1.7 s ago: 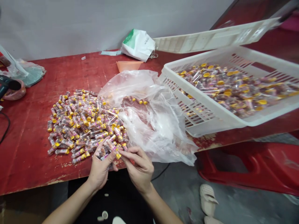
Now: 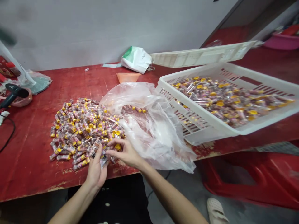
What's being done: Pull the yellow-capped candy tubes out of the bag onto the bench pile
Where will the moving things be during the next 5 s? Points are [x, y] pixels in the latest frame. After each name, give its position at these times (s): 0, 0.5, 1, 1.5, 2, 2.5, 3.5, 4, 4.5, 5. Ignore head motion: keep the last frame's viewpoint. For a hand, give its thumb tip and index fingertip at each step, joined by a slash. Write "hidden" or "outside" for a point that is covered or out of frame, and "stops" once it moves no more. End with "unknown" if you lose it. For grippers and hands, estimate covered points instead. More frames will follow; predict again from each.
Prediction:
bunch of clear printed wrappers: [100, 156] [90, 162] [97, 163] [95, 160] [96, 161] [96, 160] [97, 150] [93, 153] [94, 158] [96, 154]
yellow-capped candy tube: [116, 147] [114, 152] [120, 155] [118, 159] [118, 157] [111, 160] hidden hidden hidden hidden
yellow-capped candy tube: hidden hidden hidden hidden hidden hidden hidden [135, 109] [119, 149] [120, 147]
left hand: [102, 145]/[102, 143] [94, 145]/[94, 146] [99, 148]/[102, 147] [100, 149]/[96, 145] [100, 148]/[100, 146] [106, 153]/[101, 146] [102, 146]/[100, 141] [95, 145]/[96, 143] [100, 148]/[95, 143] [100, 143]/[97, 140]
right hand: [110, 144]/[111, 144] [113, 149]/[108, 143] [118, 156]/[123, 150] [117, 163]/[120, 156] [123, 162]/[123, 155] [121, 164]/[115, 154] [127, 104]/[129, 102] [128, 112]/[129, 110] [108, 146]/[108, 148] [108, 143]/[109, 148]

